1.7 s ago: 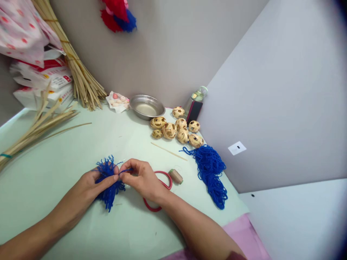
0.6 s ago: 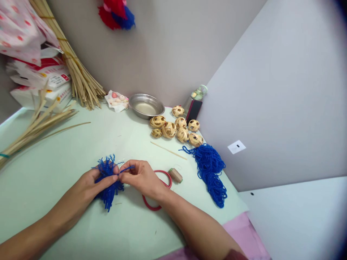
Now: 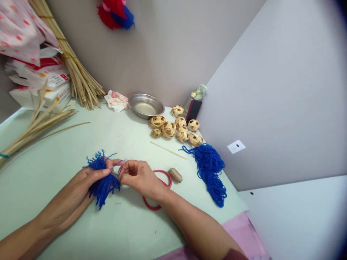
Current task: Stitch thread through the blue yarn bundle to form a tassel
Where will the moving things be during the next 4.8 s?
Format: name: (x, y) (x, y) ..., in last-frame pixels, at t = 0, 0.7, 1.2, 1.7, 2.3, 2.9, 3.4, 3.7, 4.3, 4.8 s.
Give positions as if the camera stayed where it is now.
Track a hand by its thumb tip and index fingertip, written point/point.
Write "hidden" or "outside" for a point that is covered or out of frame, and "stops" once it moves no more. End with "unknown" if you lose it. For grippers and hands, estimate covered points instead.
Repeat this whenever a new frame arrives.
right hand: (114, 181)/(120, 178) (117, 162)/(124, 163) (117, 173)/(120, 173) (116, 165)/(124, 170) (108, 175)/(120, 172) (113, 177)/(118, 174) (115, 181)/(118, 176) (116, 181)/(119, 177) (117, 164)/(123, 167) (137, 160)/(131, 161)

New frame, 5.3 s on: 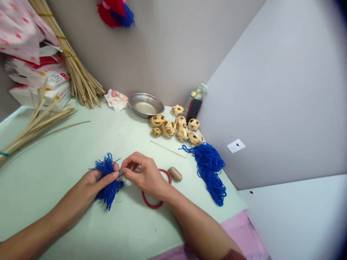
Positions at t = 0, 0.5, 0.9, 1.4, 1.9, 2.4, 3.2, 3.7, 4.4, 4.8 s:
blue yarn tassel with cut ends: (108, 181) (104, 180) (105, 180) (105, 178) (106, 179) (105, 180) (101, 177) (101, 176) (105, 177) (106, 179)
right hand: (118, 170)/(120, 173) (137, 156)/(133, 158) (112, 169)/(125, 180) (108, 176)/(121, 180) (116, 171)/(121, 171) (116, 179)/(120, 174) (110, 171)/(120, 172) (131, 167)/(121, 168) (116, 166)/(120, 174) (120, 161)/(119, 158)

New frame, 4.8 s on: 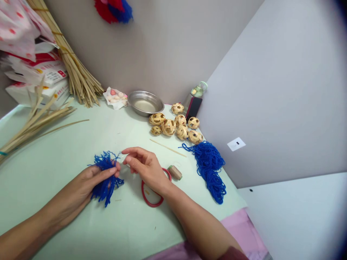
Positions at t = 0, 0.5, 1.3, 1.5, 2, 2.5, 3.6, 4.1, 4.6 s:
left hand: (122, 168)/(117, 173) (116, 163)/(115, 166) (120, 167)/(117, 170) (118, 166)/(115, 166) (122, 172)/(118, 173) (119, 166)/(118, 170) (118, 168)/(114, 170) (121, 170)/(111, 177) (117, 168)/(105, 178)
right hand: (119, 159)/(119, 156) (119, 170)/(120, 172) (118, 167)/(122, 167) (116, 169)/(121, 164) (108, 170)/(120, 169) (111, 169)/(122, 166) (112, 179)/(120, 164) (107, 174)/(118, 168) (124, 170)/(112, 170)

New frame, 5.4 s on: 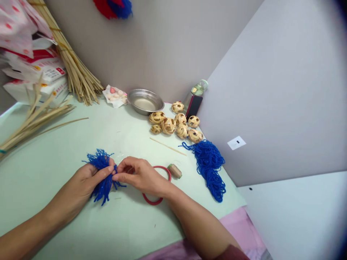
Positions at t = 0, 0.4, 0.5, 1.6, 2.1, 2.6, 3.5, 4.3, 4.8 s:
blue yarn tassel with cut ends: (103, 176) (102, 176) (102, 176) (104, 178) (103, 177) (100, 177) (101, 176) (109, 181) (105, 178)
left hand: (121, 166)/(113, 174) (120, 165)/(114, 174) (120, 165)/(116, 173) (119, 167)/(111, 178) (121, 165)/(111, 179) (118, 165)/(109, 178) (121, 163)/(111, 176) (126, 174)/(116, 185) (125, 170)/(118, 179)
right hand: (104, 180)/(118, 178) (120, 160)/(126, 162) (121, 159)/(126, 163) (113, 170)/(122, 173) (118, 163)/(122, 163) (124, 166)/(110, 168) (141, 157)/(135, 157) (118, 162)/(121, 173) (118, 180)/(120, 176)

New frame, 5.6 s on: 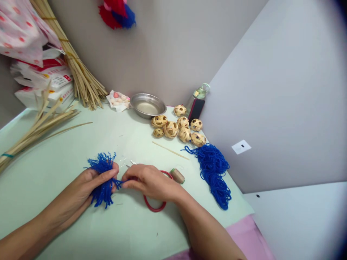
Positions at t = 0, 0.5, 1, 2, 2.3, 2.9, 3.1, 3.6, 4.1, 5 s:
left hand: (120, 169)/(119, 173) (125, 175)/(121, 177) (123, 172)/(120, 179) (120, 171)/(117, 173) (126, 175)/(121, 183) (123, 171)/(117, 179) (123, 170)/(115, 180) (126, 172)/(118, 186) (126, 171)/(110, 191) (124, 170)/(113, 191)
right hand: (117, 185)/(124, 185) (125, 159)/(131, 156) (115, 172)/(125, 176) (116, 181)/(123, 176) (118, 164)/(124, 175) (125, 171)/(117, 173) (132, 170)/(126, 175) (117, 170)/(127, 179) (116, 174)/(120, 176) (128, 163)/(128, 163)

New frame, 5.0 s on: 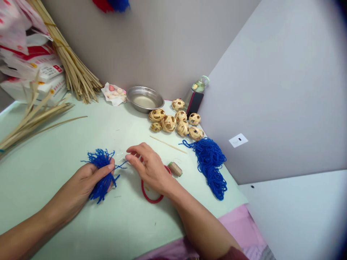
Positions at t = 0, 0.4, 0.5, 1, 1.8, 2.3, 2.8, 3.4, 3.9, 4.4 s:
blue yarn tassel with cut ends: (101, 175) (107, 178) (108, 179) (101, 175) (103, 175) (105, 177) (105, 178) (103, 178) (103, 178) (100, 175)
left hand: (121, 163)/(110, 183) (125, 172)/(112, 187) (126, 175)/(112, 190) (120, 165)/(116, 168) (121, 164)/(116, 174) (125, 171)/(117, 180) (126, 171)/(117, 183) (123, 172)/(116, 175) (124, 171)/(116, 178) (120, 166)/(117, 175)
right hand: (125, 157)/(125, 157) (110, 170)/(119, 173) (110, 168)/(119, 173) (135, 159)/(131, 156) (110, 166)/(121, 167) (106, 174)/(120, 170) (111, 177)/(119, 171) (104, 174)/(120, 173) (112, 178)/(121, 173) (105, 178)/(118, 172)

